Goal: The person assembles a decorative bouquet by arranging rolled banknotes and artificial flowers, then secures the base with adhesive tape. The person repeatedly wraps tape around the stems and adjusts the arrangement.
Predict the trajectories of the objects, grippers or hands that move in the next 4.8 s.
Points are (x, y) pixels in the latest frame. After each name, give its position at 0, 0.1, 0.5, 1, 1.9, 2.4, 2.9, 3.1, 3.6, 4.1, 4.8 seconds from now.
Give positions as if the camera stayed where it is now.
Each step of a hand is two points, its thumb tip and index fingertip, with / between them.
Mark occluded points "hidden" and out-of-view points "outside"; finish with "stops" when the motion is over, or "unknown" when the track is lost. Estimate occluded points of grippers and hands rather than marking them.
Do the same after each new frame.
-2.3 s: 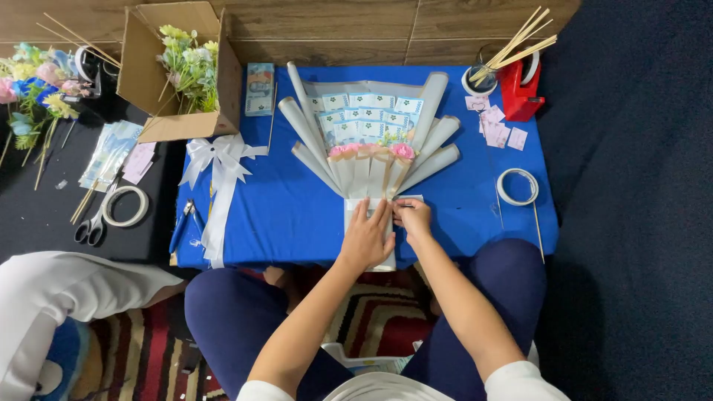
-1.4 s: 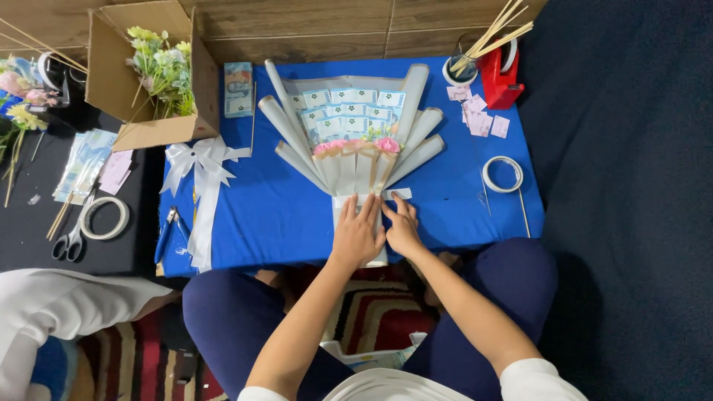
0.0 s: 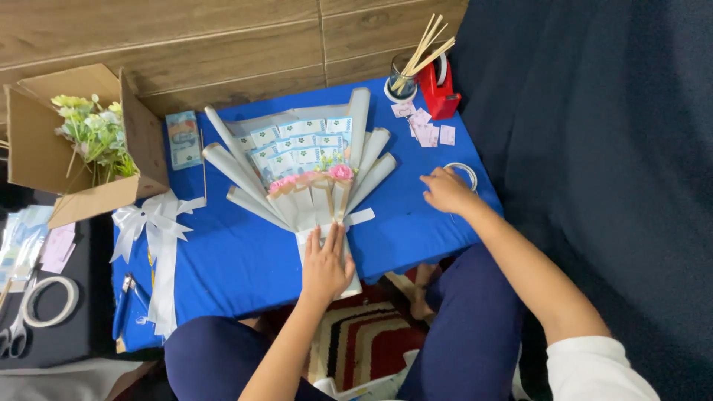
right hand: (425, 193)/(421, 180) (438, 169)/(438, 159) (463, 102)/(460, 94) (453, 89)/(453, 91) (455, 103)/(452, 97) (455, 98)/(459, 97) (454, 103)/(453, 104) (454, 103)/(452, 107) (456, 104)/(454, 108) stops

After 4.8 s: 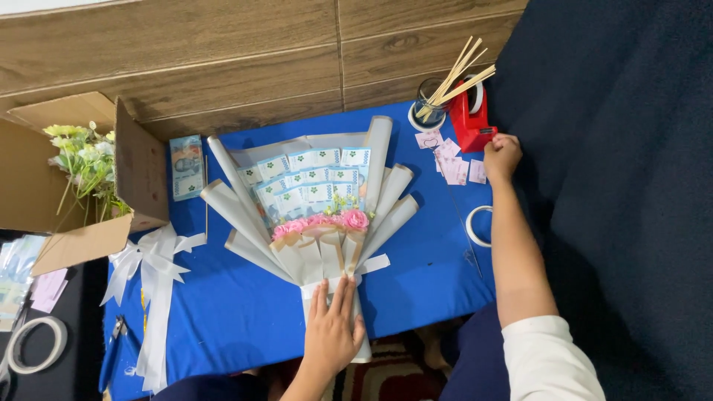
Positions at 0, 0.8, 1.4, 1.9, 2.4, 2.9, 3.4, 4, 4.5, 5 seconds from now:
piece of clear tape: (491, 140) (454, 175) (418, 264) (370, 285) (360, 283) (357, 281) (354, 279) stops
right hand: (493, 141)/(489, 143) (451, 176)/(452, 172) (418, 269)/(413, 263) (376, 281)/(380, 278) (364, 278)/(367, 274) (361, 280)/(361, 272) (359, 280)/(358, 272) stops

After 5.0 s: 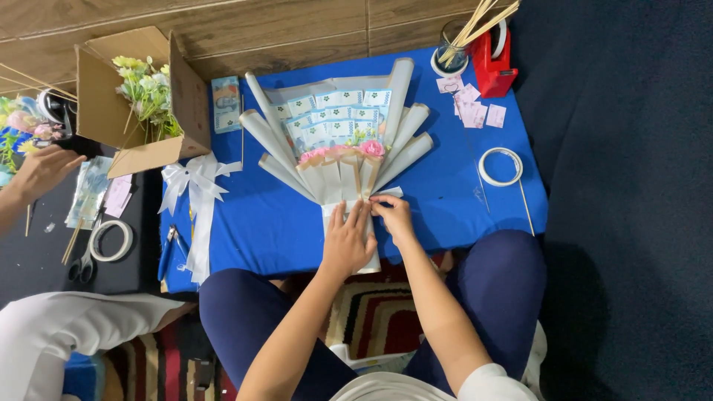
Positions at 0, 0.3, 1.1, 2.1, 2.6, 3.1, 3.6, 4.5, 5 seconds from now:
right hand: (371, 204)/(370, 199) (371, 203)/(369, 199) (372, 201)/(371, 198) (379, 221)/(374, 205) (384, 224)/(370, 203) (385, 216)/(371, 204) (381, 216)/(367, 204) (377, 231)/(372, 206) (387, 221)/(381, 211)

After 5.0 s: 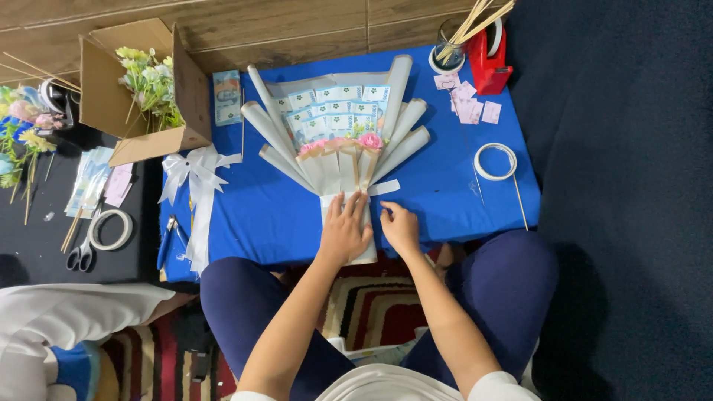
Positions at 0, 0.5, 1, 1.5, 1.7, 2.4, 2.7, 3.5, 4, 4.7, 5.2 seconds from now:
left hand: (369, 226)/(365, 196) (368, 227)/(366, 196) (354, 212)/(363, 196) (349, 199)/(362, 192) (348, 196)/(360, 195) (354, 194)/(359, 196) (355, 195)/(358, 196) stops
right hand: (383, 212)/(378, 203) (382, 216)/(366, 195) (382, 216)/(367, 197) (382, 216)/(366, 200) (381, 215)/(366, 199) (380, 223)/(369, 208) (380, 220)/(366, 207) (487, 107)/(487, 101) (511, 69)/(505, 67) (500, 65)/(508, 67) (499, 79)/(502, 77)

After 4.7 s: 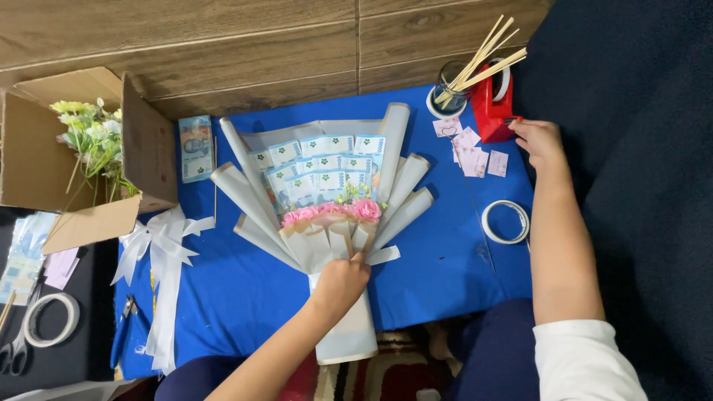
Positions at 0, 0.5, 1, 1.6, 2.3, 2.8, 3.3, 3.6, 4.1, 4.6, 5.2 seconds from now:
piece of clear tape: hidden (507, 126) (501, 146) (430, 235) (372, 273) (371, 272) (372, 267) (369, 265) (365, 266) (365, 264) hidden
left hand: (354, 274)/(358, 278) (352, 274)/(356, 278) (351, 271)/(356, 276) (349, 269)/(369, 262) (345, 284)/(354, 277) stops
right hand: (508, 120)/(515, 119) (504, 129)/(508, 126) (500, 145)/(504, 144) (432, 239)/(442, 221) (374, 267)/(377, 263) (374, 269)/(380, 266) (376, 269)/(377, 264) (369, 264)/(369, 266) stops

